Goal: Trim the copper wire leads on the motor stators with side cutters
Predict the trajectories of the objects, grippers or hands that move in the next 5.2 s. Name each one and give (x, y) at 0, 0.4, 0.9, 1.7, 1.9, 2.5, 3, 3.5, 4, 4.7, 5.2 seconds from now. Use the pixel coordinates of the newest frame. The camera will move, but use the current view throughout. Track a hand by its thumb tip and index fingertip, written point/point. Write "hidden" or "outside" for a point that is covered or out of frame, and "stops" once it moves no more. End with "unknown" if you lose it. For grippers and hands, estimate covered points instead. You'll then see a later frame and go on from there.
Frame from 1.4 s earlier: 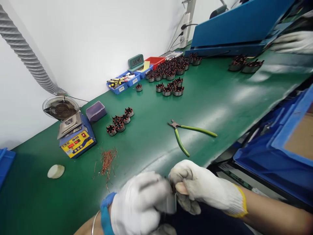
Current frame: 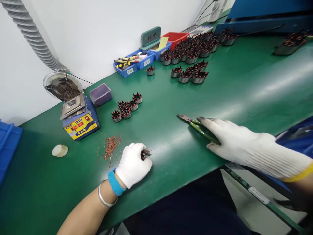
green-handled side cutters: (195, 125) (194, 133) (168, 165) (174, 137) (174, 137) (179, 121) (185, 123) stops
copper-wound motor stator: (144, 155) (143, 153) (143, 151) (138, 153) (155, 119) (185, 83) stops
copper-wound motor stator: (116, 116) (116, 116) (116, 116) (116, 116) (116, 116) (128, 132) (153, 165) stops
left hand: (145, 156)/(148, 156) (145, 150)/(146, 155) (146, 150)/(147, 154) (121, 132)/(121, 129) (123, 131)/(119, 126) (132, 133)/(131, 133) (159, 175)/(146, 144) (160, 173)/(148, 159) (158, 172)/(136, 138) (160, 174)/(141, 139) (158, 172)/(151, 148)
right hand: (206, 142)/(199, 121) (195, 148)/(185, 126) (181, 184)/(160, 164) (139, 158)/(138, 147) (151, 124)/(154, 118) (185, 127)/(178, 119) (166, 190)/(158, 157) (166, 155)/(169, 159) (150, 151)/(151, 150) (159, 181)/(151, 145) (165, 164)/(161, 165)

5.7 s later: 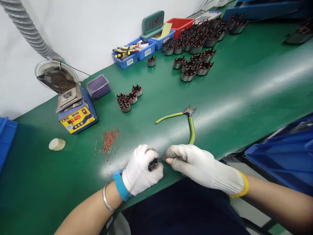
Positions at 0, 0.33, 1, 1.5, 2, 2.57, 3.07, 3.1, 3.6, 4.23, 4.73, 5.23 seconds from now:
green-handled side cutters: (186, 117) (186, 117) (186, 117) (186, 117) (186, 117) (186, 117) (186, 117) (186, 117) (171, 118) (162, 123) (167, 129) (169, 166)
copper-wound motor stator: (153, 164) (154, 164) (154, 162) (160, 163) (163, 175) (161, 173) (155, 165) (155, 164) (144, 154) (139, 149) stops
left hand: (157, 163)/(159, 162) (156, 162)/(159, 161) (157, 164)/(158, 158) (163, 170)/(160, 157) (149, 161)/(161, 170) (163, 175)/(164, 159) (157, 165)/(156, 153) (158, 165)/(155, 152) (146, 155)/(147, 153) (142, 147)/(143, 151) (143, 146)/(145, 147) (142, 146)/(143, 150)
right hand: (168, 159)/(169, 163) (175, 159)/(177, 164) (162, 161)/(166, 168) (170, 171)/(181, 175) (173, 176)/(193, 182) (168, 171)/(177, 175) (174, 156)/(173, 160) (175, 154)/(175, 158) (186, 123)/(179, 113) (165, 143)/(166, 119) (177, 132)/(166, 120) (180, 180)/(154, 156)

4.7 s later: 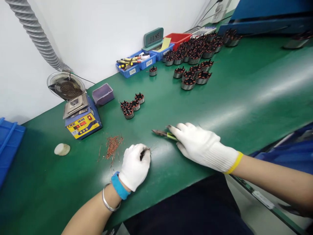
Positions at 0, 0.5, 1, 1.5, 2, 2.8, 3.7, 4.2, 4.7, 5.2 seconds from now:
green-handled side cutters: (169, 136) (172, 172) (167, 166) (172, 155) (172, 155) (172, 155) (191, 137) (196, 130) stops
copper-wound motor stator: (144, 155) (142, 155) (142, 156) (136, 163) (176, 93) stops
copper-wound motor stator: (129, 113) (129, 113) (129, 113) (129, 113) (129, 113) (128, 112) (150, 155) (152, 156) (152, 157) (155, 158)
left hand: (146, 152)/(148, 154) (145, 153)/(147, 156) (145, 154)/(146, 157) (121, 143)/(123, 138) (141, 150)/(138, 139) (167, 185)/(166, 181) (157, 170)/(145, 132) (156, 163)/(153, 146) (153, 158)/(150, 150) (153, 159)/(151, 152)
right hand: (179, 139)/(168, 127) (184, 188)/(158, 163) (170, 175)/(153, 159) (138, 173)/(136, 155) unknown

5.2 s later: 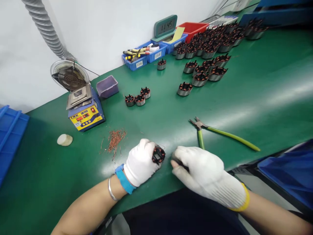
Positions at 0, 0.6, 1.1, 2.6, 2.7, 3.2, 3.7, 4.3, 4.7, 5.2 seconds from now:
copper-wound motor stator: (158, 155) (155, 152) (155, 153) (155, 153) (157, 153) (162, 160) (164, 159) (164, 160) (167, 159) (169, 159)
left hand: (155, 155)/(154, 148) (165, 159)/(155, 148) (159, 160)/(148, 129) (159, 160)/(154, 135) (161, 158)/(159, 141) (161, 159)/(166, 159) (161, 158)/(166, 159) (161, 158)/(166, 159) (164, 158)/(165, 160) (162, 163)/(154, 133)
right hand: (169, 158)/(178, 164) (169, 152)/(175, 158) (165, 141)/(165, 143) (166, 155)/(165, 158) (168, 155)/(167, 160) (175, 157)/(181, 164) (182, 158)/(178, 149) (183, 160)/(183, 166) (169, 163)/(174, 166) (172, 163)/(175, 170)

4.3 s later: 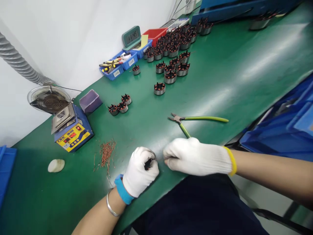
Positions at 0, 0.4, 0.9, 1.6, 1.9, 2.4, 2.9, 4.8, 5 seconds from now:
green-handled side cutters: (184, 122) (184, 122) (184, 122) (184, 122) (184, 122) (184, 122) (184, 122) (163, 156) (160, 148)
copper-wound motor stator: (149, 164) (148, 164) (146, 163) (158, 175) (162, 172) (165, 173) (157, 169) (140, 152) (148, 93)
left hand: (151, 161)/(155, 161) (153, 160)/(154, 162) (149, 167)/(138, 139) (158, 210)/(159, 182) (168, 199)/(170, 180) (161, 177)/(169, 167) (164, 175)/(156, 157) (141, 150)/(144, 154) (131, 146)/(133, 143)
right hand: (170, 159)/(172, 164) (157, 165)/(162, 166) (160, 164)/(164, 170) (175, 181)/(183, 189) (179, 182)/(188, 188) (168, 172)/(179, 181) (172, 163)/(171, 165) (170, 169)/(153, 154) (168, 156)/(157, 140)

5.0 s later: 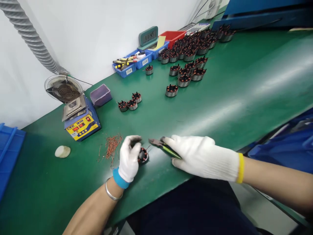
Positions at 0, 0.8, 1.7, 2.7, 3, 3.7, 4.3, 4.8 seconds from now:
green-handled side cutters: (166, 148) (167, 147) hidden (183, 116) (183, 115) (180, 117) stops
copper-wound motor stator: (132, 105) (132, 105) (132, 105) (149, 126) (152, 153) (150, 154) (151, 155) (152, 156)
left hand: (139, 142)/(141, 139) (136, 138)/(129, 130) (196, 126)/(168, 110) (145, 129)/(146, 126) (144, 162)/(136, 132) (159, 164)/(135, 132) (161, 166)/(136, 131) (160, 167)/(140, 131)
right hand: (174, 156)/(165, 140) (170, 126)/(173, 106) unknown

